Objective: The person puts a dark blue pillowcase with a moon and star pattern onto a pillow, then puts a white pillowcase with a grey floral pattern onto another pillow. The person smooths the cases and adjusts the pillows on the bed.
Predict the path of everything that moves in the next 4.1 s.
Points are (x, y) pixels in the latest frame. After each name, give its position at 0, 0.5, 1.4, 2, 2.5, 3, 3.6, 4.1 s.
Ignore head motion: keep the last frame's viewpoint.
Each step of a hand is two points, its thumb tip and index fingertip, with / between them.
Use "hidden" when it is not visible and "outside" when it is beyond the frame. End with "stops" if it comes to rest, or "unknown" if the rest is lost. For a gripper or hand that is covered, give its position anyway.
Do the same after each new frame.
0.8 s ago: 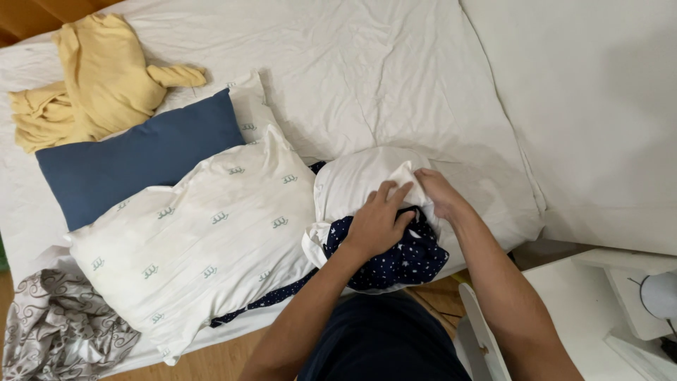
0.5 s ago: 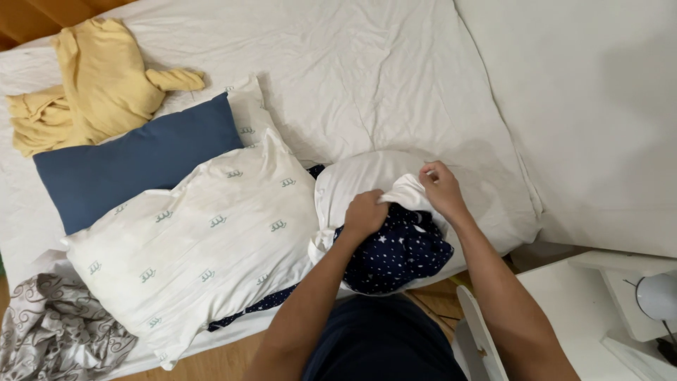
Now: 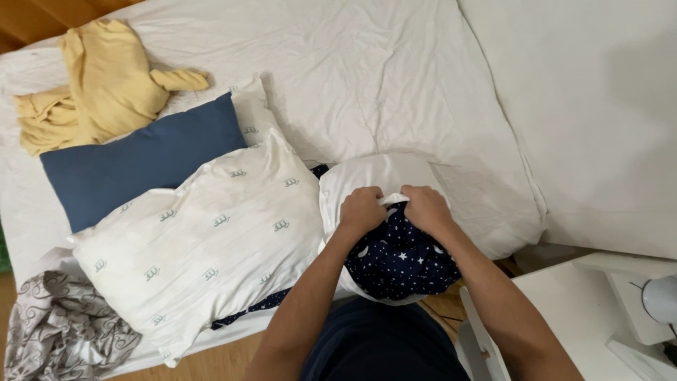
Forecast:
white pillowcase: (379, 185) (376, 188) (367, 186) (376, 186) (380, 191) (374, 189) (379, 134) (400, 160)
navy moon-and-star pillow: (402, 257) (403, 259) (417, 249) (431, 235) (428, 255) (426, 255) (403, 237) (383, 259)
left hand: (384, 207)/(381, 199) (362, 236)/(360, 221) (388, 220)/(402, 201) (356, 183)/(369, 177) (360, 176)/(375, 177) (385, 219)/(352, 198) (369, 160)/(378, 150) (406, 190)/(398, 171)
right hand: (411, 204)/(405, 200) (428, 198)/(414, 194) (416, 199)/(400, 188) (468, 214)/(465, 214) (385, 211)/(357, 198) (380, 189)/(375, 180) (421, 166)/(420, 162) (407, 201)/(402, 175)

